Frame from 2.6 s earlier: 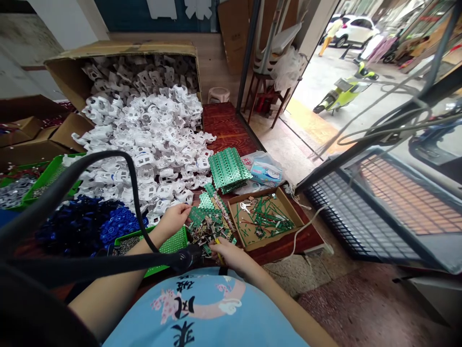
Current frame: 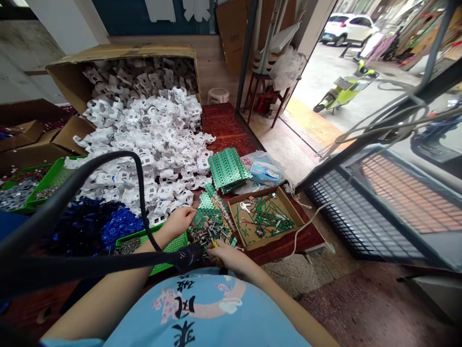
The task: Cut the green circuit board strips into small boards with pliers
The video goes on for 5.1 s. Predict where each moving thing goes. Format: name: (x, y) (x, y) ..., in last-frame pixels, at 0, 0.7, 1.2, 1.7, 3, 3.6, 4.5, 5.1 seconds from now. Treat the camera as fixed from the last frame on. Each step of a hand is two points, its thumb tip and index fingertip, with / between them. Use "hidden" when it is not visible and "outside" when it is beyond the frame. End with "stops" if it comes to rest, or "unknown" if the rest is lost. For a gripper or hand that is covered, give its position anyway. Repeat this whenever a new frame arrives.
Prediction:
yellow-handled pliers: hidden (212, 240) (210, 247) (226, 248) (241, 252) (237, 253) (227, 241) (231, 237)
left hand: (196, 213)/(198, 215) (198, 220)/(200, 221) (195, 231)/(199, 231) (195, 233)/(193, 235) (202, 228)/(207, 227) (208, 239)/(208, 239) (202, 215)/(201, 217) (202, 213)/(209, 209)

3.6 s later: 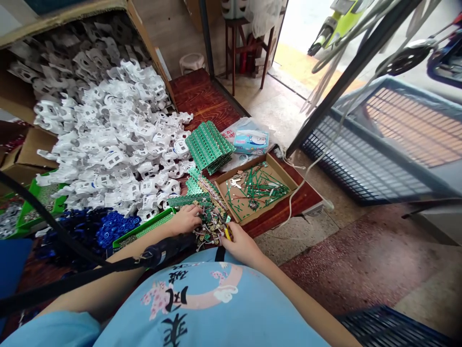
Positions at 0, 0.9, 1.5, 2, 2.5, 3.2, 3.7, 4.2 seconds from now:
yellow-handled pliers: (227, 232) (213, 223) (210, 220) (210, 219) (211, 217) (210, 219) (209, 224) (218, 229)
left hand: (199, 224)/(200, 223) (183, 203)/(183, 205) (177, 202)/(185, 196) (181, 209)/(190, 203) (181, 201)/(184, 200) (184, 206)/(186, 205) (183, 209)/(187, 208) (181, 229)/(182, 225)
right hand: (222, 237)/(223, 230) (207, 231)/(208, 228) (209, 216)/(203, 220) (205, 217)/(204, 222) (208, 224)/(206, 223) (210, 225)/(207, 225) (209, 231)/(209, 230) (218, 236)/(218, 224)

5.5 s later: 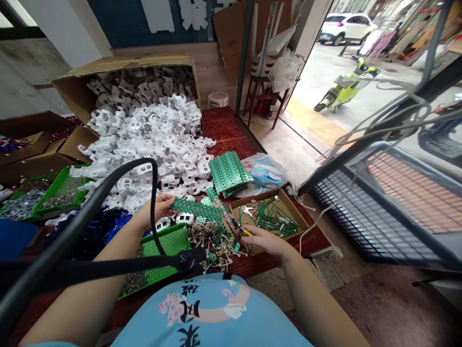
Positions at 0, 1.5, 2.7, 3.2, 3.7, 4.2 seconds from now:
yellow-handled pliers: (241, 234) (230, 242) (226, 245) (227, 245) (223, 245) (223, 245)
green circuit board strip: (196, 209) (191, 225) hidden (183, 227) (185, 228) (181, 223)
left hand: (177, 199)/(174, 200) (179, 209)/(177, 212) unknown
right hand: (243, 238)/(237, 233) (230, 247)/(235, 250) (224, 245)/(223, 251) (226, 247)/(222, 252) (221, 252)/(228, 256) (219, 246)/(222, 251)

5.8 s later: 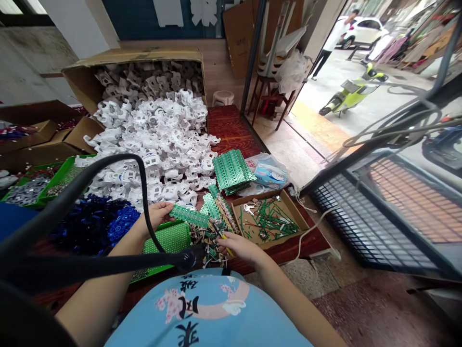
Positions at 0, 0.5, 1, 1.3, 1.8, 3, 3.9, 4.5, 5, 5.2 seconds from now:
yellow-handled pliers: (223, 238) (221, 236) (219, 239) (219, 238) (215, 240) (214, 244) (218, 249) (219, 240) (216, 243) (214, 238)
green circuit board strip: (190, 216) (192, 218) (192, 218) (192, 220) (191, 220) (196, 226) (189, 222) (186, 220) (189, 221) (190, 222)
left hand: (175, 207)/(175, 209) (183, 208)/(181, 212) (182, 208)/(179, 211) (183, 210)/(180, 214) (183, 211)/(179, 215) (191, 217)/(187, 223) unknown
right hand: (218, 241)/(220, 245) (218, 242)/(223, 246) (215, 243)/(219, 247) (214, 243)/(220, 247) (211, 244)/(213, 247) (210, 248)/(214, 249) (215, 254)/(220, 242) (214, 239)/(210, 243) (211, 242)/(211, 250) (211, 245)/(216, 250)

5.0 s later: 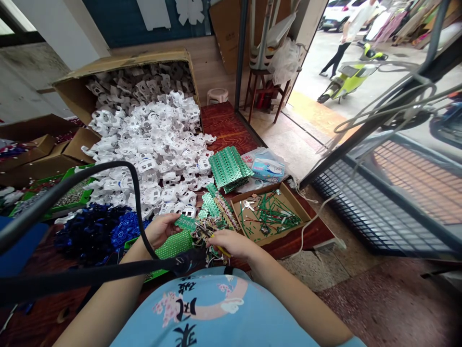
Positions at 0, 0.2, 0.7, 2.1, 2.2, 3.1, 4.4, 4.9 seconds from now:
yellow-handled pliers: (214, 242) (213, 237) (213, 240) (212, 241) (212, 241) (214, 241) (219, 244) (234, 239)
green circuit board strip: (187, 222) (187, 222) (187, 221) (191, 225) (191, 226) (196, 226) (200, 230) hidden
right hand: (209, 241)/(210, 249) (209, 244)/(215, 249) (210, 245)/(214, 250) (209, 245)/(213, 249) (208, 246)/(213, 251) (210, 245)/(213, 251) (218, 253)/(220, 247) (229, 243)/(230, 238)

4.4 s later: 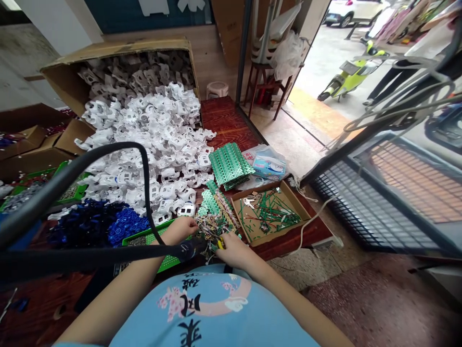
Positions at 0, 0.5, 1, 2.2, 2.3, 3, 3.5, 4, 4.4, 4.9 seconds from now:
yellow-handled pliers: (219, 242) (235, 238) (240, 236) (237, 230) (236, 230) (232, 229) (231, 227) (224, 232) (222, 235) (222, 236)
green circuit board strip: (209, 201) (209, 201) (210, 200) (195, 193) (193, 195) (191, 201) (189, 200) (181, 204) (180, 207) (186, 212)
left hand: (197, 229)/(193, 234) (202, 194)/(204, 193) (205, 192)/(204, 193) (172, 179)/(171, 180) (172, 181)/(171, 182) (176, 183)/(174, 186) (174, 184)/(172, 187) (168, 190)/(170, 192) (166, 195)/(163, 196) (175, 200)/(175, 201)
right hand: (218, 251)/(220, 245) (229, 242)/(230, 236) (236, 240)/(235, 236) (237, 234)/(231, 230) (237, 234)/(230, 230) (228, 234)/(225, 234) (228, 232)/(228, 236) (221, 237)/(223, 240) (218, 238)/(215, 238) (219, 240)/(222, 245)

